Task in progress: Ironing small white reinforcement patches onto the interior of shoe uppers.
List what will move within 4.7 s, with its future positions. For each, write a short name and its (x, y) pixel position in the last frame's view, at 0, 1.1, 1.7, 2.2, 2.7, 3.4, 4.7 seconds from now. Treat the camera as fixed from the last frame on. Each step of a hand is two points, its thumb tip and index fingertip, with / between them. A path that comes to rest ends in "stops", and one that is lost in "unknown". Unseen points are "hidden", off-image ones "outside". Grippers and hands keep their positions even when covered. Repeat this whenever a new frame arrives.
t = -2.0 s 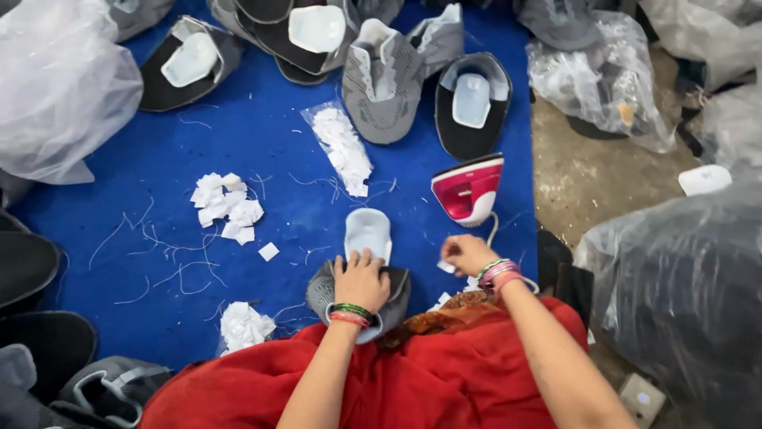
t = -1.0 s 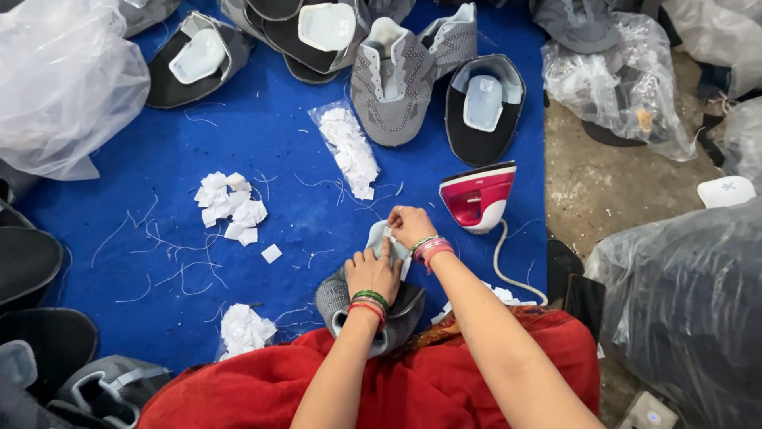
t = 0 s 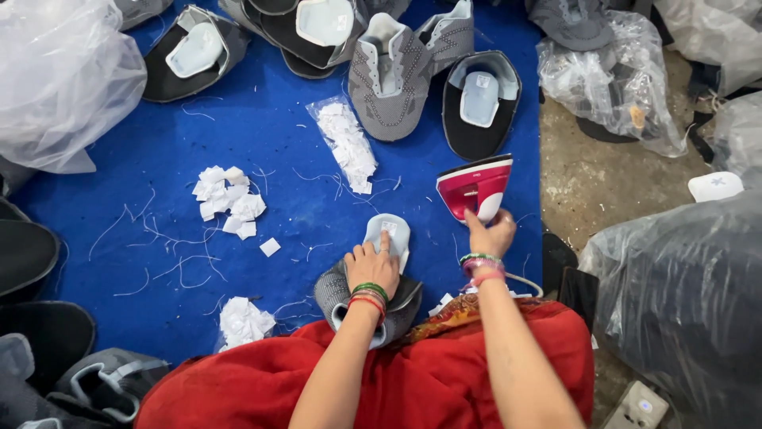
pink and white iron: (475, 188) (421, 231) (425, 230) (426, 237) (430, 241) (478, 183) (506, 194)
grey shoe upper: (369, 290) (374, 297) (372, 295) (372, 296) (370, 299) (373, 297) (359, 274)
left hand: (395, 258)/(384, 231) (428, 305)/(388, 265) (424, 308)/(385, 265) (424, 308)/(387, 263) (421, 311)/(385, 270) (425, 283)/(386, 229) (372, 217)/(362, 206)
right hand: (467, 210)/(490, 207) (395, 239)/(412, 222) (402, 237)/(418, 219) (401, 246)/(418, 227) (409, 243)/(426, 221) (473, 191)/(479, 187) (415, 239)/(415, 237)

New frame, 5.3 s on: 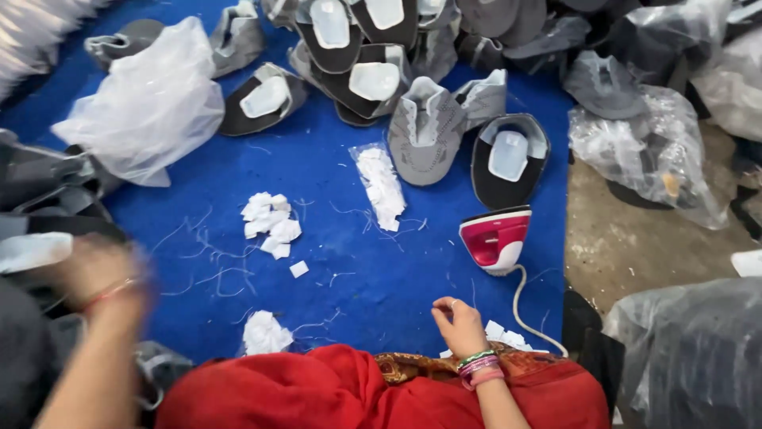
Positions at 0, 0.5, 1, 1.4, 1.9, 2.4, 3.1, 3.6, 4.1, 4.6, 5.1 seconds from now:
grey shoe upper: hidden hidden (58, 119) (419, 184) (408, 224) (376, 292) (386, 286) (391, 290) (387, 292) stops
small white patch: hidden hidden hidden hidden hidden hidden hidden (459, 289) (454, 295) (415, 246) (404, 238)
right hand: (432, 307)/(434, 302) (428, 316)/(429, 309) (345, 291)/(337, 281) (442, 204)/(431, 189) (464, 205)/(450, 206) (399, 313)/(394, 298) (492, 307)/(495, 302) (458, 283)/(458, 288) (457, 289)/(452, 287) (422, 245)/(421, 237) (408, 234)/(406, 220)

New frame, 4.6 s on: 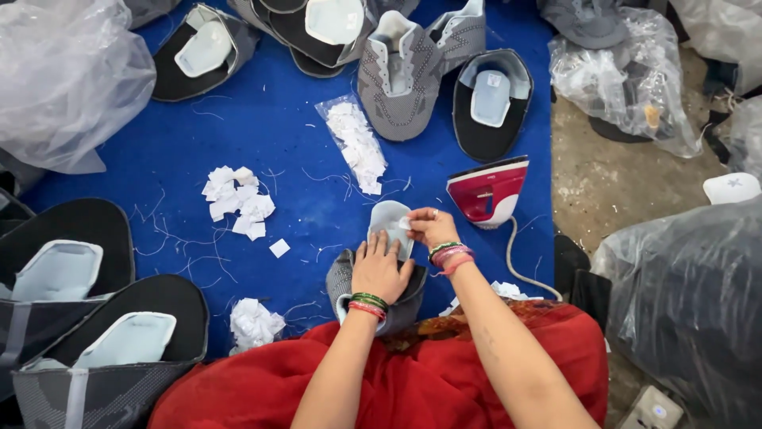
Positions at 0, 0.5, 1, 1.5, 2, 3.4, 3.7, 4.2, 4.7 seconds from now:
pink and white iron: (488, 192) (488, 192) (488, 192) (488, 192) (493, 193) (443, 235) (448, 237) (457, 215) (456, 249)
grey shoe upper: (377, 276) (380, 279) (381, 278) (381, 278) (381, 279) (380, 285) stops
left hand: (411, 260)/(395, 238) (410, 253)/(392, 227) (409, 243)/(389, 220) (409, 246)/(389, 219) (405, 248)/(388, 220) (407, 261)/(382, 236) stops
right hand: (410, 220)/(408, 212) (396, 211)/(392, 196) (403, 202)/(398, 196) (403, 222)/(398, 213) (477, 224)/(497, 218) (414, 244)/(429, 223) (420, 241)/(436, 222) (423, 230)/(440, 209) (422, 254)/(438, 229)

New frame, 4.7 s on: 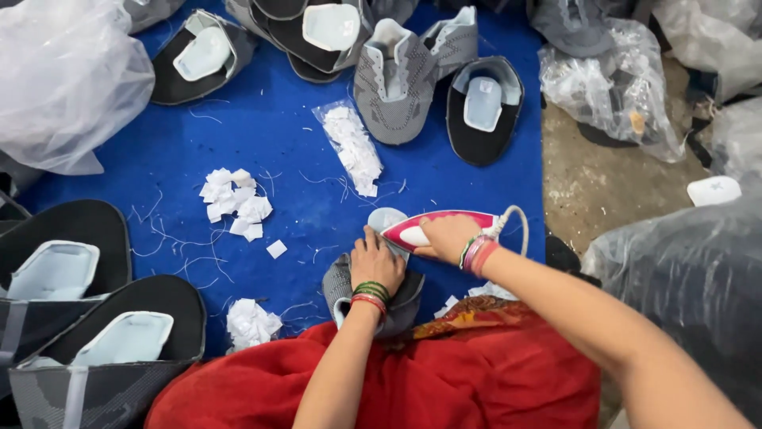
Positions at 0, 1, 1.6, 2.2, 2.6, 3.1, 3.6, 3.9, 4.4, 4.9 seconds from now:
pink and white iron: (441, 234) (444, 147) (465, 190) (466, 183) stops
grey shoe upper: (374, 281) (369, 277) (369, 279) (371, 272) (381, 151) (396, 336) hidden hidden hidden hidden
grey shoe upper: (113, 352) (113, 352) (113, 352) (113, 352) (113, 352) (121, 352) (30, 109) (349, 162) (373, 198) (369, 271)
small white patch: (386, 215) (386, 215) (386, 215) (386, 172) (386, 124) (347, 349) hidden hidden hidden hidden
left hand: (397, 253)/(373, 229) (396, 252)/(375, 218) (417, 275)/(377, 241) (403, 266)/(385, 251) (416, 261)/(413, 248) (166, 377)/(150, 343) outside/(46, 131) (274, 119)/(309, 115) (360, 186)/(349, 178) (368, 233)/(354, 246)
right hand: (411, 245)/(426, 221) (439, 153)/(455, 157) (455, 223)/(472, 217) (383, 209)/(386, 203) (445, 183)/(413, 170) (387, 272)/(361, 261) (347, 239)/(348, 174) (372, 244)/(390, 180) (432, 174)/(399, 170) (414, 209)/(405, 202)

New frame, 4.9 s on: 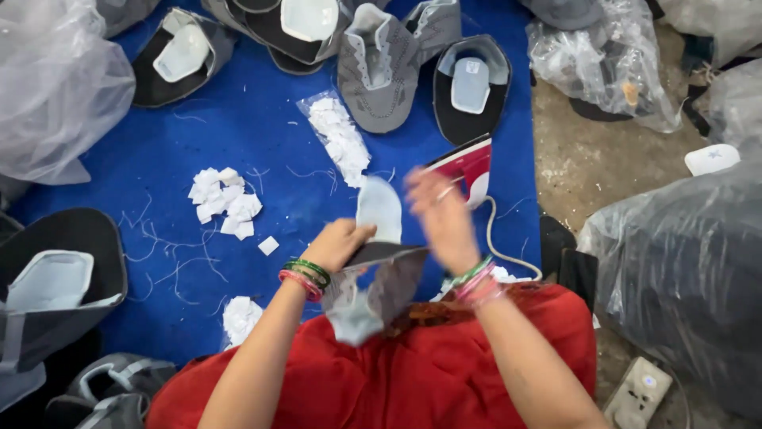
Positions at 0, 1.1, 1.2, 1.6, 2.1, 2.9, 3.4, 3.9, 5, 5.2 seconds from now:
small white patch: hidden hidden hidden hidden hidden (424, 232) (400, 209) (373, 207) stops
left hand: (369, 227)/(357, 240) (399, 253)/(376, 229) (402, 253)/(378, 227) (402, 255)/(380, 230) (402, 254)/(380, 229) (401, 257)/(379, 230) (398, 257)/(371, 221) (385, 237)/(369, 212) stops
right hand: (412, 201)/(404, 194) (490, 262)/(487, 260) (490, 262)/(487, 260) (496, 263)/(492, 258) (470, 281)/(478, 264) (431, 229)/(427, 226) (401, 208)/(400, 206) (376, 204)/(377, 200) (410, 216)/(414, 214) (456, 211)/(482, 208)

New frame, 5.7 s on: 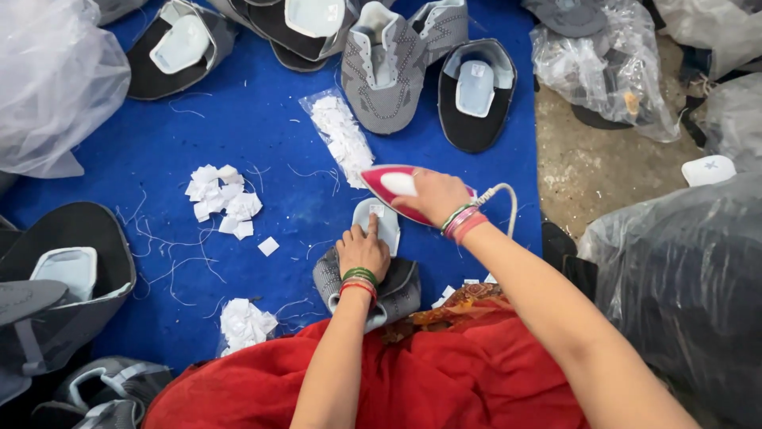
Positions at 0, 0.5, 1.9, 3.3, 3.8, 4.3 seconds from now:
pink and white iron: (417, 194) (426, 199) (421, 226) (418, 232) (456, 159) (473, 187)
grey shoe upper: (367, 274) (367, 272) (371, 286) (367, 287) (375, 297) hidden
left hand: (380, 243)/(372, 215) (414, 297)/(388, 250) (381, 320)/(377, 277) (359, 305)/(376, 272) (379, 286)/(376, 271) (339, 19)/outside
right hand: (395, 205)/(421, 185) (390, 214)/(407, 196) (391, 229)/(409, 208) (395, 231)/(413, 214) (455, 161)/(470, 164) (464, 208)/(476, 204)

